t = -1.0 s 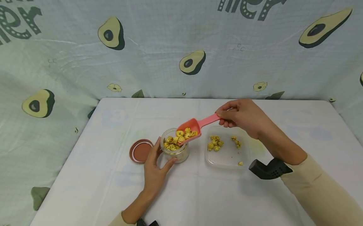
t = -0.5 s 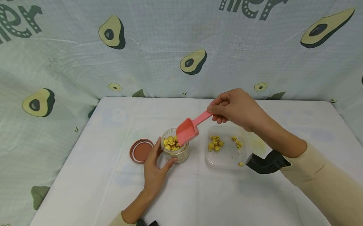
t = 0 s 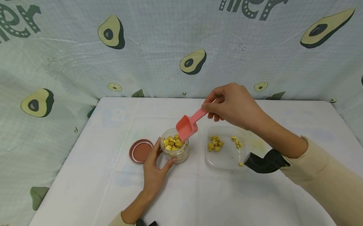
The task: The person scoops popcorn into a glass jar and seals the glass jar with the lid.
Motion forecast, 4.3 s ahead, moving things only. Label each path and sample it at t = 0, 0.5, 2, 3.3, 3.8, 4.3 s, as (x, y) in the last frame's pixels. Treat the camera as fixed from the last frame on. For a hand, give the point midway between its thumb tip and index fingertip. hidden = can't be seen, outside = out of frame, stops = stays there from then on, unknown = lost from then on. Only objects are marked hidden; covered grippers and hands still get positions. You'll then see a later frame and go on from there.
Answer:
pink plastic scoop: (191, 123) (205, 127) (240, 152) (230, 147) (229, 145) (231, 155)
left hand: (166, 149) (165, 149) (203, 160) (210, 154) stops
right hand: (203, 110) (225, 116) (260, 155) (245, 158) (245, 154) (251, 151)

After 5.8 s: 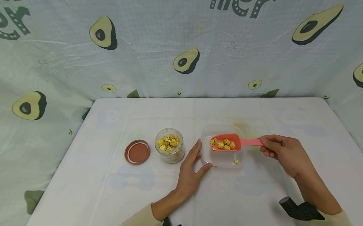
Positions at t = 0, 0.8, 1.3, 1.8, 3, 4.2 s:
pink plastic scoop: (237, 143) (228, 130) (208, 127) (194, 127) (199, 126) (226, 144)
left hand: (204, 153) (197, 160) (162, 159) (162, 149) stops
right hand: (256, 140) (252, 126) (231, 119) (214, 117) (221, 118) (246, 135)

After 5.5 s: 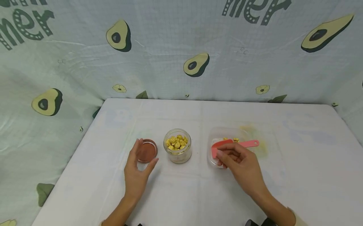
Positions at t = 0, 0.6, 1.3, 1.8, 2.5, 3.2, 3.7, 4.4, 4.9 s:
round reddish-brown jar lid: (146, 151) (145, 151) (146, 151) (150, 147) (150, 144) (166, 136) (177, 139) stops
left hand: (147, 149) (141, 149) (144, 149) (148, 146) (149, 142) (168, 136) (180, 138) (181, 141) (181, 143)
right hand: (215, 151) (182, 157) (175, 147) stops

